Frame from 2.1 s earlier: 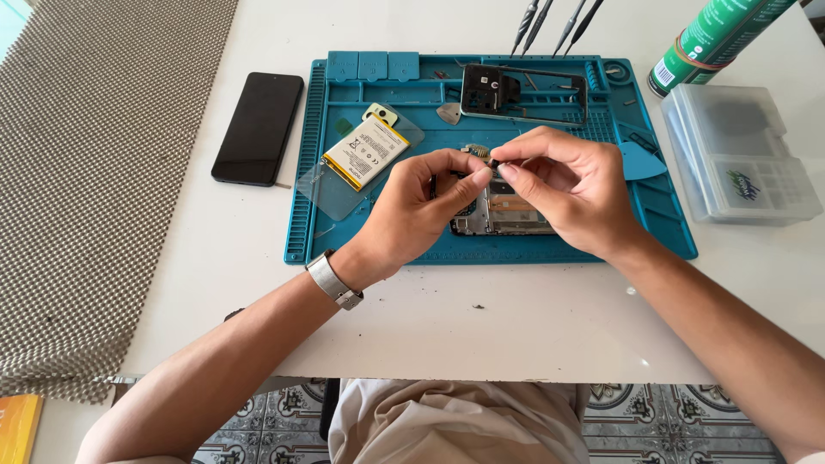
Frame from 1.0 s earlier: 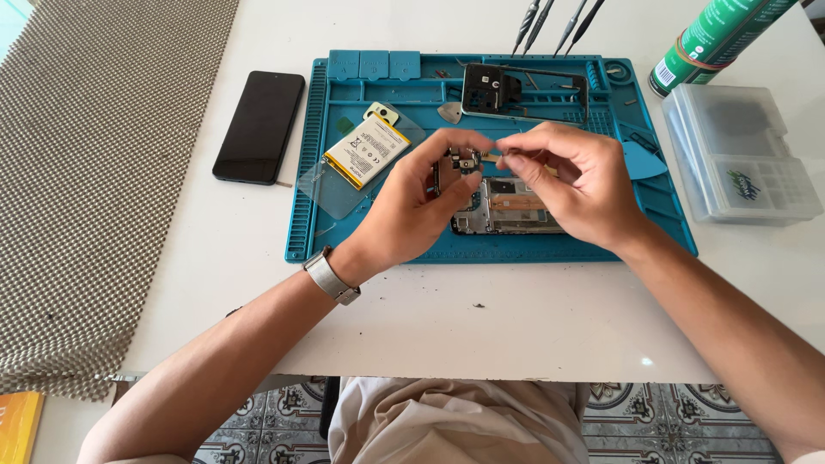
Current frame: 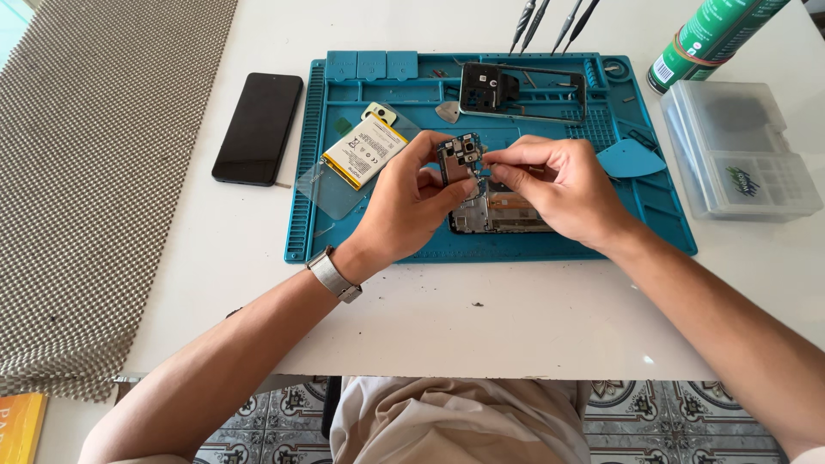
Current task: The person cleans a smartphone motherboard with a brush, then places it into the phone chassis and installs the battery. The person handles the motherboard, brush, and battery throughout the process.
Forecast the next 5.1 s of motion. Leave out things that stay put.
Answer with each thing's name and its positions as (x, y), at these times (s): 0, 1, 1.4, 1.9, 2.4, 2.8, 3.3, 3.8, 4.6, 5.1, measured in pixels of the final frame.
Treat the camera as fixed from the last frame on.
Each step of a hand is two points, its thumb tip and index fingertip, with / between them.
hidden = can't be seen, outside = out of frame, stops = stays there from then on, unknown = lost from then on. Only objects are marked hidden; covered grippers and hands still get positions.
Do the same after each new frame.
left hand: (472, 184)/(462, 156) (476, 190)/(469, 177) (474, 187)/(471, 172) (473, 185)/(473, 171) (472, 183)/(471, 174) (472, 186)/(472, 173) (473, 187)/(472, 177) (475, 186)/(475, 172) (475, 182)/(475, 161) (473, 181)/(476, 159)
right hand: (496, 173)/(483, 162) (491, 180)/(477, 167) (491, 179)/(477, 167) (491, 183)/(477, 168) (489, 185)/(480, 176) (490, 186)/(480, 178) (488, 188)/(480, 180) (487, 185)/(482, 175) stops

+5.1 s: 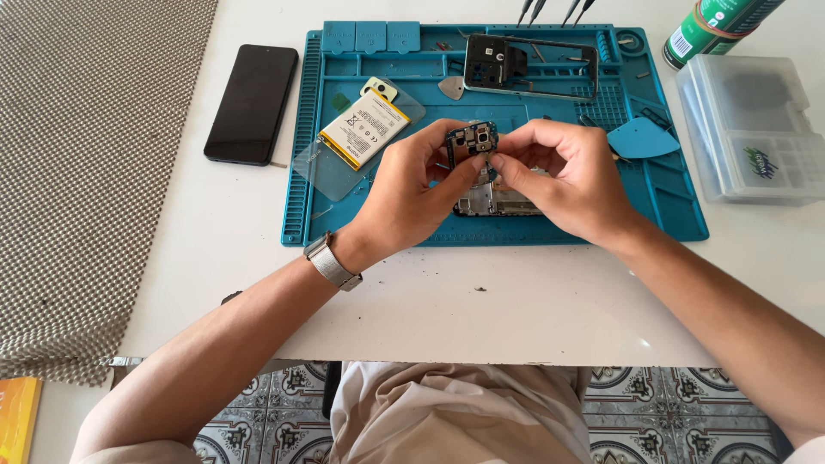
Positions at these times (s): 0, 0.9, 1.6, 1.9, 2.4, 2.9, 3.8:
smartphone motherboard: (472, 148) (474, 150) (475, 149) (475, 150) (474, 151) (473, 149) (482, 164)

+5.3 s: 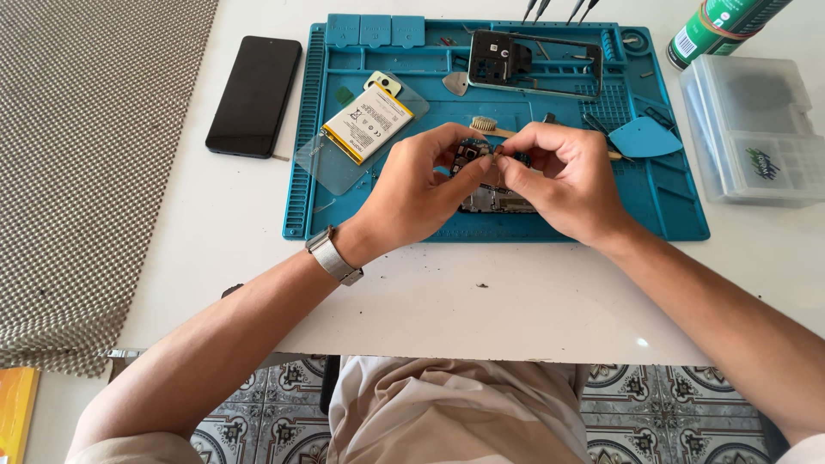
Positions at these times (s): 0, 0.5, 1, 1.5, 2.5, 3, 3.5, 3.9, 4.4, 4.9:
smartphone motherboard: (483, 162) (485, 156) (484, 157) (488, 156) (487, 154) (489, 140) (494, 130) (493, 131) (496, 128) (499, 125)
left hand: (487, 165)/(485, 149) (489, 171)/(486, 144) (490, 174)/(481, 151) (489, 170)/(488, 145) (459, 167)/(471, 152) (484, 158)/(475, 131) (472, 137)/(473, 115) (468, 135)/(469, 111) (472, 154)/(456, 83) (481, 179)/(464, 100)
right hand: (501, 166)/(497, 161) (503, 159)/(495, 153) (502, 162)/(497, 159) (505, 159)/(497, 156) (511, 154)/(504, 139) (501, 150)/(510, 131) (506, 142)/(512, 125) (506, 143)/(512, 126) (515, 135)/(516, 123) (523, 122)/(514, 116)

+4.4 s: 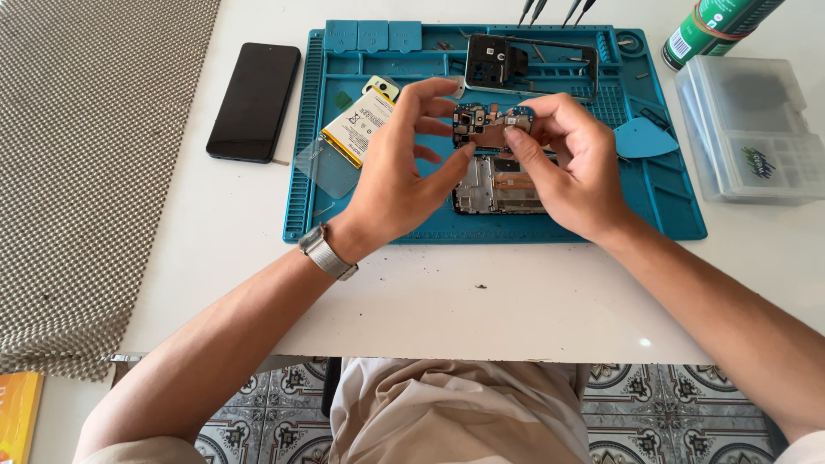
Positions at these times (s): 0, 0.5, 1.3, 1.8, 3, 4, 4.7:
smartphone motherboard: (492, 129) (495, 126) (485, 146) (482, 147) (491, 160) (490, 158) (491, 151)
left hand: (469, 155)/(452, 85) (478, 180)/(460, 102) (479, 187)/(477, 120) (478, 187)/(477, 118) (480, 163)/(480, 147) (479, 162)/(477, 144) (485, 185)/(480, 122)
right hand: (510, 136)/(512, 124) (518, 123)/(510, 118) (503, 143)/(499, 134) (502, 146)/(497, 139) (500, 161)/(492, 151) (497, 160)/(498, 153) (532, 120)/(506, 146)

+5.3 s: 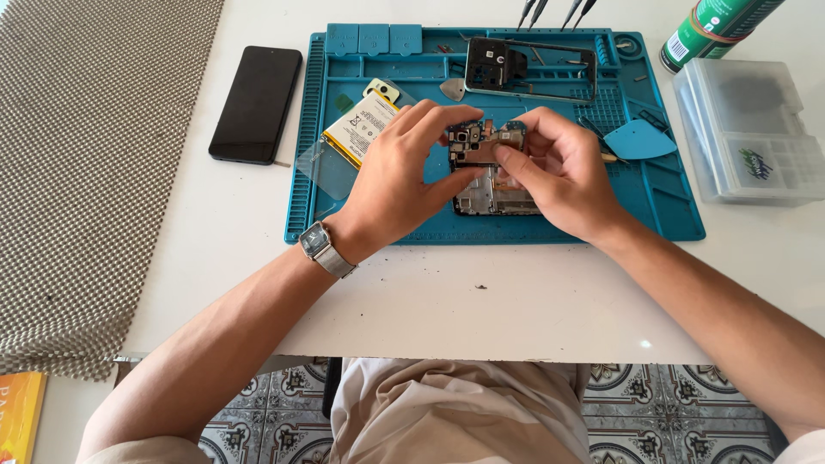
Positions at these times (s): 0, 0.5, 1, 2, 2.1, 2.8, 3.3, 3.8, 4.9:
smartphone motherboard: (486, 143) (472, 138) (475, 164) (465, 153) stops
left hand: (481, 177)/(480, 113) (483, 169)/(477, 107) (474, 183)/(483, 132) (478, 184)/(461, 123) (479, 184)/(462, 124) (481, 181)/(464, 124) (482, 184)/(467, 128) stops
right hand: (502, 154)/(502, 146) (498, 175)/(491, 111) (477, 197)/(465, 183) (490, 168)/(472, 169) (491, 169)/(472, 169) (488, 173)/(484, 143) (492, 167)/(486, 146) (491, 171)/(491, 159) (491, 161)/(480, 149)

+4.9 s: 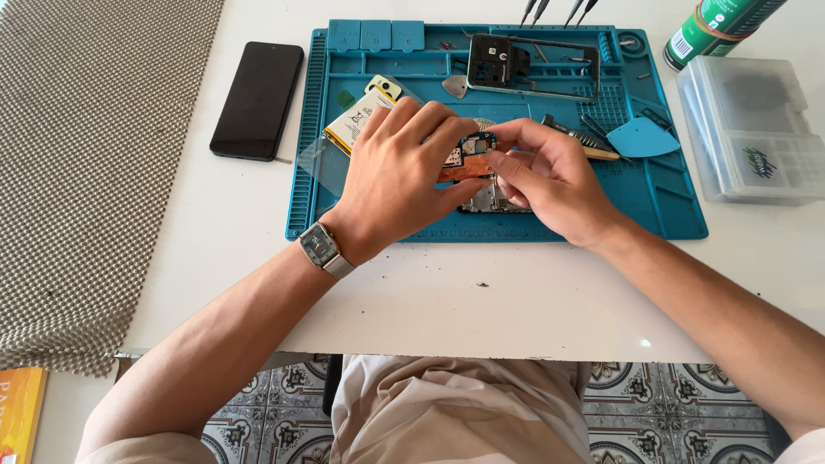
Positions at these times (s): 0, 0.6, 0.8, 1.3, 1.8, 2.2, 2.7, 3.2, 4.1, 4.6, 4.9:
smartphone motherboard: (465, 156) (465, 156) (465, 158) (467, 161) (467, 162) (468, 162) (468, 162) (490, 129) (491, 147) (496, 143) (504, 131)
left hand: (483, 185)/(473, 126) (483, 187)/(474, 128) (483, 186)/(473, 131) (485, 190)/(469, 138) (488, 193)/(473, 138) (490, 195)/(472, 140) (486, 194)/(473, 137) (475, 189)/(458, 88) (481, 214)/(456, 132) (482, 222)/(454, 136) (479, 228)/(463, 158)
right hand: (493, 159)/(481, 146) (493, 159)/(486, 157) (493, 163)/(483, 153) (490, 166)/(484, 162) (491, 164)/(478, 156) (491, 164)/(478, 157) (493, 163)/(480, 161) (516, 134)/(506, 110) (505, 148)/(490, 129) (506, 147)/(495, 129) (513, 133)/(504, 115)

